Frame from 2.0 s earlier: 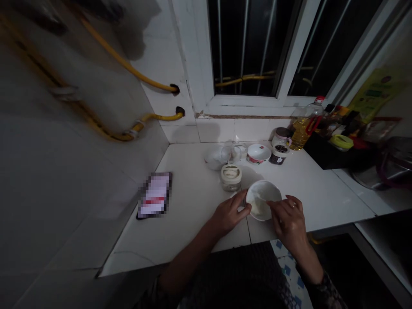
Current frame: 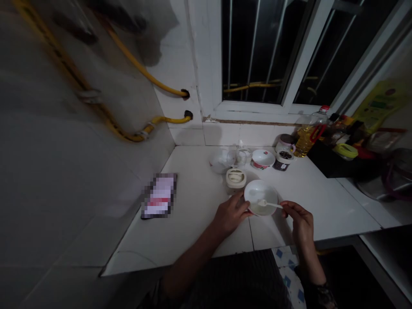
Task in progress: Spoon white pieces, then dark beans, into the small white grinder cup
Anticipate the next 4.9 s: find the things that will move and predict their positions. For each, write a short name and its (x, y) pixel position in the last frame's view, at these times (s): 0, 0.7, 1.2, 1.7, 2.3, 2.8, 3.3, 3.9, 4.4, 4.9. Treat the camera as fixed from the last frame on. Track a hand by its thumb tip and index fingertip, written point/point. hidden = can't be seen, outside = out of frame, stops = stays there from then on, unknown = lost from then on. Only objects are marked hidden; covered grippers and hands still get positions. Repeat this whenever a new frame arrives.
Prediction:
small white plastic spoon: (269, 204) (256, 173) (250, 176) (269, 208) (269, 204) (266, 185) (247, 177) (251, 180) (249, 177) (249, 176)
right hand: (283, 205)/(281, 205) (269, 176)/(265, 176) (266, 181)/(260, 180) (280, 206)/(274, 207) (283, 203)/(280, 204) (280, 186)/(277, 186) (259, 183)/(248, 180) (262, 191)/(255, 186) (261, 184)/(255, 181) (263, 181)/(255, 180)

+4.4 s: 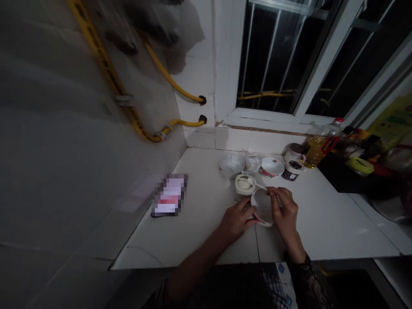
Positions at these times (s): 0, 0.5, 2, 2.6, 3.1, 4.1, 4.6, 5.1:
white bowl with red pattern: (262, 207) (264, 206) (272, 213) (271, 211) stops
small white plastic spoon: (259, 185) (259, 184) (279, 213) (277, 212) (278, 207) (275, 200) (272, 217) (275, 212)
right hand: (271, 194)/(265, 190) (273, 190)/(265, 188) (292, 216)/(284, 214) (291, 213)/(287, 214) (292, 209)/(287, 209) (288, 198)/(283, 201) (283, 216)/(277, 219) (287, 211)/(283, 214)

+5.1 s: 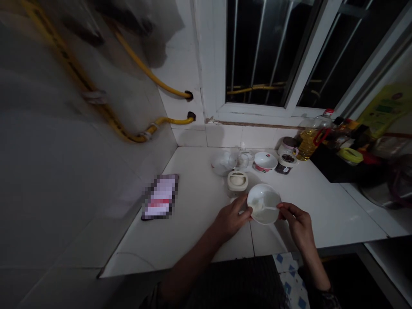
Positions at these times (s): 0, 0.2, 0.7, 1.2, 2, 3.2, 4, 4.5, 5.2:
small white plastic spoon: (268, 207) (268, 206) (265, 207) (264, 208) (264, 179) (263, 211) (269, 207) (268, 192) (251, 180)
right hand: (281, 205)/(277, 208) (281, 206)/(276, 208) (278, 209)/(271, 208) (275, 207)/(271, 211) (278, 183)/(274, 182) (279, 211)/(269, 210) (281, 207)/(278, 208) (282, 194)/(278, 194) (266, 184)/(260, 182)

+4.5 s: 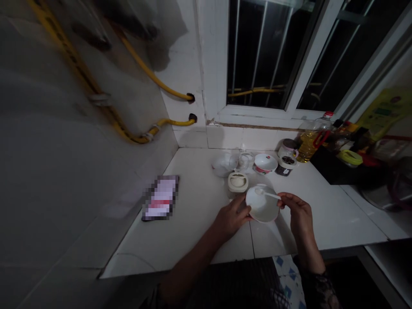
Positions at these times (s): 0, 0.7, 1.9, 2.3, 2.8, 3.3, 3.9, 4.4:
small white plastic spoon: (268, 194) (252, 181) (264, 217) (267, 211) (274, 212) (269, 210) (269, 191) (250, 180)
right hand: (282, 196)/(278, 196) (266, 185)/(260, 184) (285, 220)/(270, 218) (277, 212)/(267, 212) (285, 212)/(278, 210) (281, 208)/(278, 210) (283, 192)/(280, 192) (262, 186)/(252, 182)

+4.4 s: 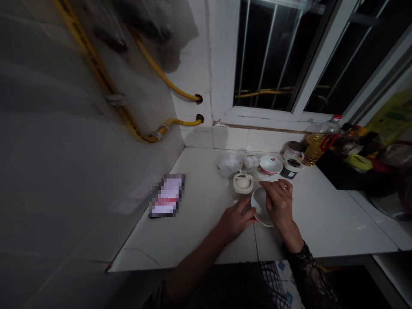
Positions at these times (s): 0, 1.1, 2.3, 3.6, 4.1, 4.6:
white bowl with red pattern: (261, 207) (270, 210) stops
small white plastic spoon: (256, 182) (271, 210) (269, 205) (277, 219) (268, 216) (268, 215)
right hand: (267, 188)/(257, 184) (287, 216)/(275, 211) (282, 212)/(270, 204) (290, 223)/(282, 221) (284, 219)/(277, 216) (282, 216)/(277, 218)

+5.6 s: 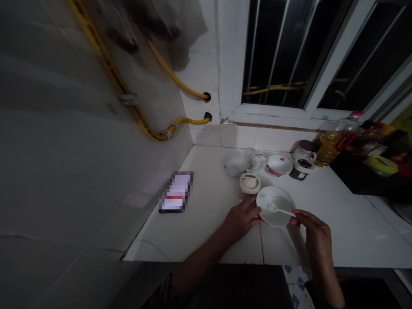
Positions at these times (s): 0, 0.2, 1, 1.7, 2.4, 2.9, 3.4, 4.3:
small white plastic spoon: (282, 210) (282, 209) (262, 180) (284, 199) (274, 213) (277, 199) (275, 207) (275, 214)
right hand: (296, 213)/(293, 212) (296, 211)/(293, 210) (275, 186)/(267, 183) (299, 204)/(293, 202) (288, 214)/(279, 214) (288, 206)/(278, 202) (291, 216)/(276, 211) (286, 214)/(279, 216)

